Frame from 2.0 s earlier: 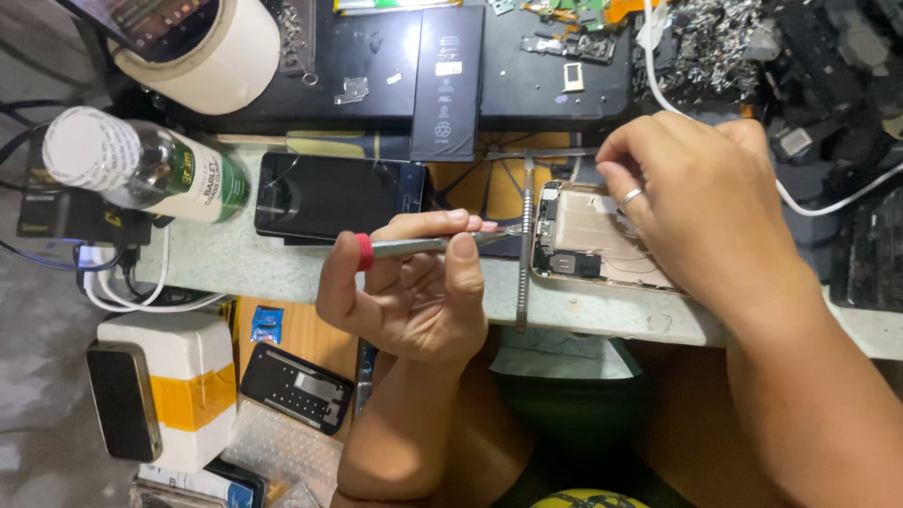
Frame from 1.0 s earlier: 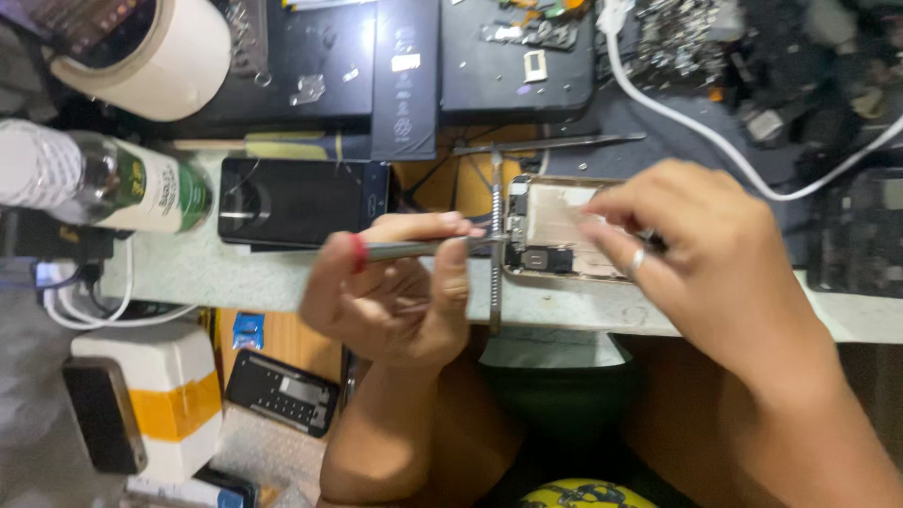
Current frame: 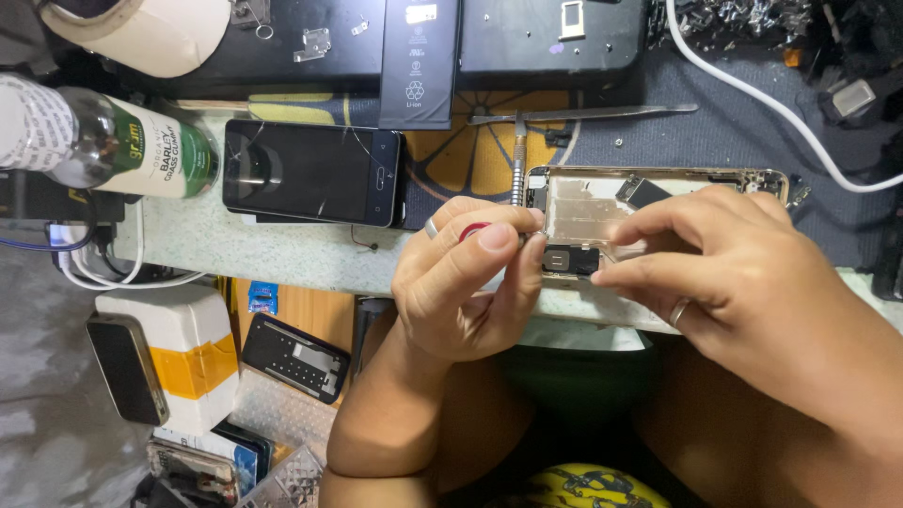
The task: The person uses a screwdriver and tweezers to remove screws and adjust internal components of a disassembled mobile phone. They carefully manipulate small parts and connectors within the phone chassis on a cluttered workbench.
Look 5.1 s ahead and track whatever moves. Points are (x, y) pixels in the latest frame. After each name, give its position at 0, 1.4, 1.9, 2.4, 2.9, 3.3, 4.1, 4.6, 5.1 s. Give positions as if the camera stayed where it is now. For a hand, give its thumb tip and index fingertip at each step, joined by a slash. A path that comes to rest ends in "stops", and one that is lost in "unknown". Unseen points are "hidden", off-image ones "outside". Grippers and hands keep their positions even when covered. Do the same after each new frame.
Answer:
red-capped precision screwdriver: (501, 237) (543, 260) (507, 266) (475, 258) (491, 253) (495, 251) (556, 251) hidden hidden
left hand: (538, 233)/(505, 217) (581, 266)/(548, 253) (556, 261)/(502, 247) (523, 253)/(462, 236) (528, 243)/(487, 232) (535, 243)/(496, 231) (548, 266)/(556, 251) (588, 277)/(606, 254) (562, 282)/(584, 261)
right hand: (648, 304)/(606, 279) (615, 291)/(605, 239) (631, 291)/(607, 270) (643, 300)/(605, 281) (639, 298)/(607, 281) (634, 297)/(605, 280) (631, 294)/(614, 270) (616, 292)/(604, 245) (618, 288)/(605, 245)

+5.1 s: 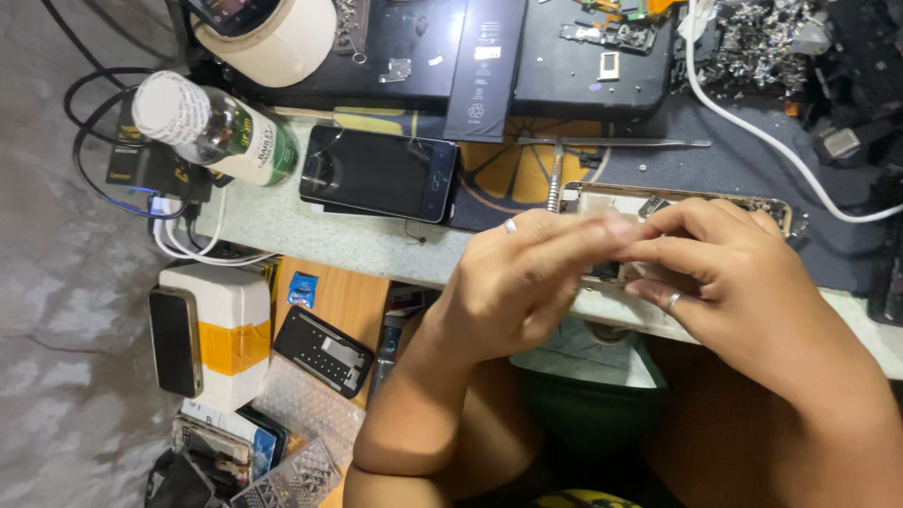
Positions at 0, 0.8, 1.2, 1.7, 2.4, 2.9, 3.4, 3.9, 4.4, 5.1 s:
red-capped precision screwdriver: hidden (582, 226) (576, 223) (564, 216) (551, 211) (549, 234) (542, 221) (556, 231) (523, 230) (491, 226)
left hand: (589, 261)/(608, 226) (587, 245)/(602, 223) (582, 239)/(591, 216) (581, 240)/(582, 208) (577, 227)/(565, 203) (573, 239)/(560, 214) (568, 241)/(481, 190) (568, 251)/(494, 198) (546, 245)/(469, 210) (524, 239)/(455, 198)
right hand: (635, 290)/(625, 251) (636, 289)/(621, 246) (635, 286)/(617, 248) (628, 283)/(615, 249) (627, 282)/(614, 248) (628, 281)/(616, 247) (626, 266)/(631, 231) (635, 255)/(631, 236) (621, 263)/(621, 238) (599, 280)/(617, 243)

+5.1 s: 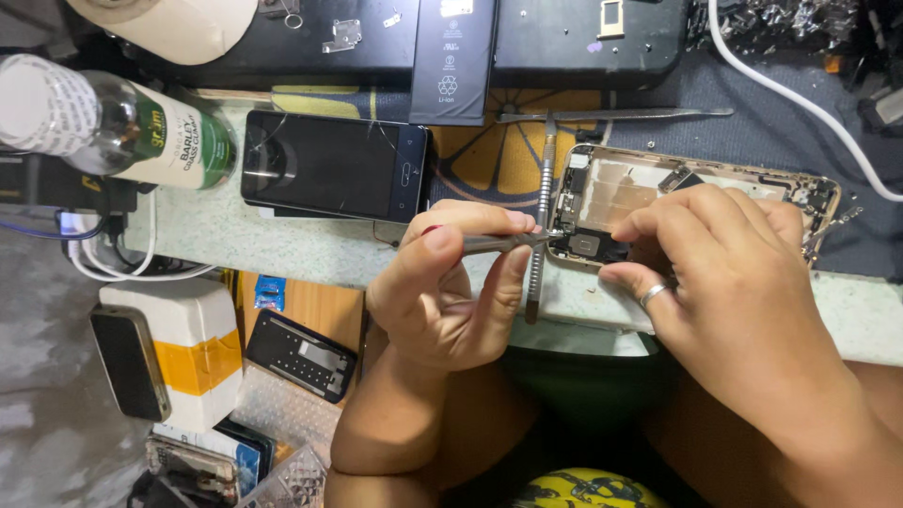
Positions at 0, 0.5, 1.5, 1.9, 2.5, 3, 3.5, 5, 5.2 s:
red-capped precision screwdriver: (483, 244) (479, 233) (505, 252) (505, 258) (513, 264) (520, 267) (525, 272) (543, 231) (547, 230)
left hand: (523, 249)/(434, 222) (518, 242)/(443, 209) (536, 256)/(496, 220) (540, 259)/(494, 246) (546, 257)/(505, 252) (551, 262)/(519, 264) (570, 263)/(550, 276) (558, 241)/(559, 219) (580, 248)/(567, 224)
right hand: (607, 279)/(629, 237) (614, 288)/(630, 238) (624, 266)/(632, 235) (625, 273)/(627, 236) (621, 267)/(626, 233) (620, 269)/(629, 235) (623, 266)/(631, 235) stops

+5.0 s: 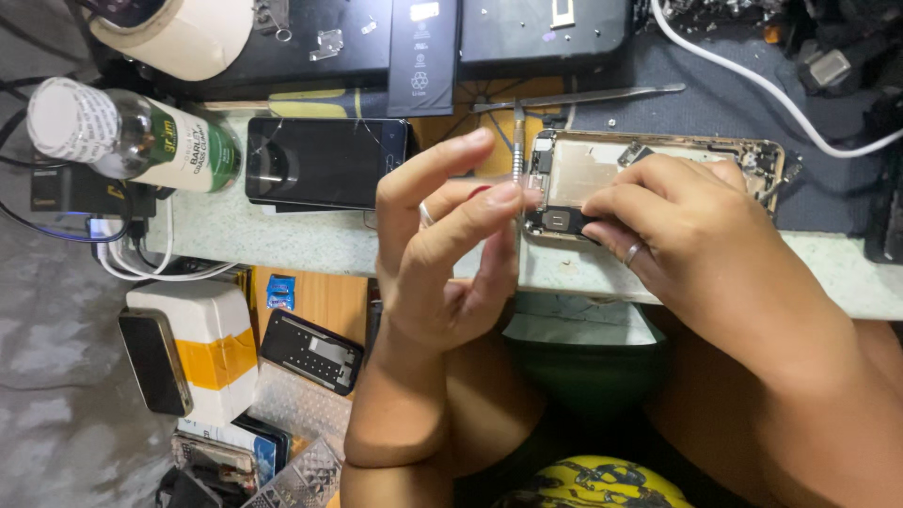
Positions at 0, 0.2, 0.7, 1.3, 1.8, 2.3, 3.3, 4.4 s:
red-capped precision screwdriver: (494, 200) (499, 199) (510, 204) (485, 190) (481, 203) (507, 202) (477, 215) (521, 228)
open gold phone chassis: (653, 190) (657, 191) (657, 192) (658, 188) (666, 197) (683, 185) (649, 191) (643, 186)
left hand: (514, 212)/(500, 184) (536, 218)/(508, 189) (534, 211)/(510, 175) (509, 197)/(452, 138) (509, 217)/(416, 164) (530, 214)/(427, 164) (503, 230)/(418, 185) (527, 256)/(511, 204)
right hand: (594, 237)/(599, 215) (596, 236)/(599, 215) (595, 236)/(601, 214) (597, 234)/(600, 213) (595, 253)/(596, 218) (604, 240)/(614, 222) (598, 227)/(586, 193) (609, 238)/(586, 203)

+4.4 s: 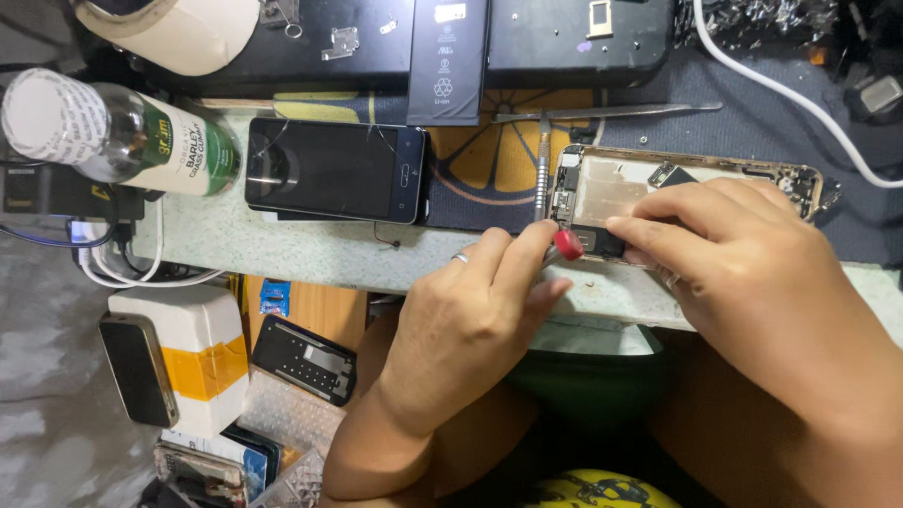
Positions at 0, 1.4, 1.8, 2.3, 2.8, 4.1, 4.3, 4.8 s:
red-capped precision screwdriver: (555, 251) (558, 251) (561, 250) (514, 261) (479, 249) (504, 263) (511, 265) (500, 281)
open gold phone chassis: (684, 212) (684, 215) (681, 212) (684, 213) (682, 216) (683, 222) (683, 222) (685, 233)
left hand: (559, 279)/(547, 226) (523, 258)/(540, 223) (522, 260)/(538, 219) (538, 268)/(532, 238) (501, 253)/(473, 222) (523, 266)/(461, 251) (532, 267)/(472, 252) (522, 273)/(462, 280)
right hand: (643, 263)/(622, 227) (651, 264)/(625, 224) (642, 261)/(626, 225) (633, 258)/(630, 219) (634, 270)/(624, 229) (637, 275)/(624, 238) (639, 277)/(623, 240) (631, 283)/(626, 246)

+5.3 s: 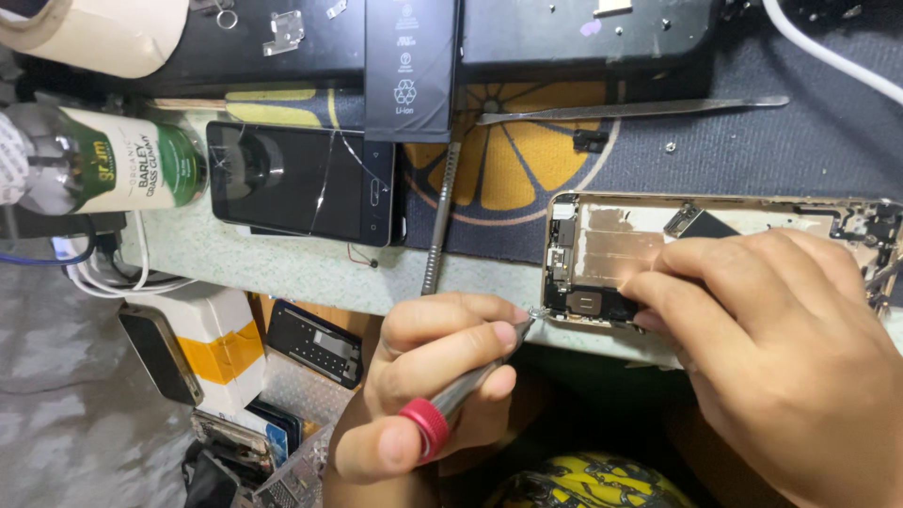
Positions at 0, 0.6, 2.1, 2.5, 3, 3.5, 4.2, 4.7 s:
red-capped precision screwdriver: (470, 381) (487, 386) (528, 367) (525, 368) (532, 368) (541, 366) (527, 348) (492, 402)
left hand: (516, 360)/(419, 397) (541, 358)/(456, 408) (579, 358)/(545, 383) (562, 355)/(509, 399) (566, 348)/(523, 402) (583, 361)/(533, 402) (568, 332)/(537, 370) (546, 361)/(415, 456)
right hand: (644, 325)/(638, 276) (634, 346)/(636, 279) (639, 336)/(645, 282) (640, 332)/(649, 281) (638, 333)/(647, 282) (636, 335)/(645, 282) (637, 334)/(642, 283) (627, 347)/(639, 288)

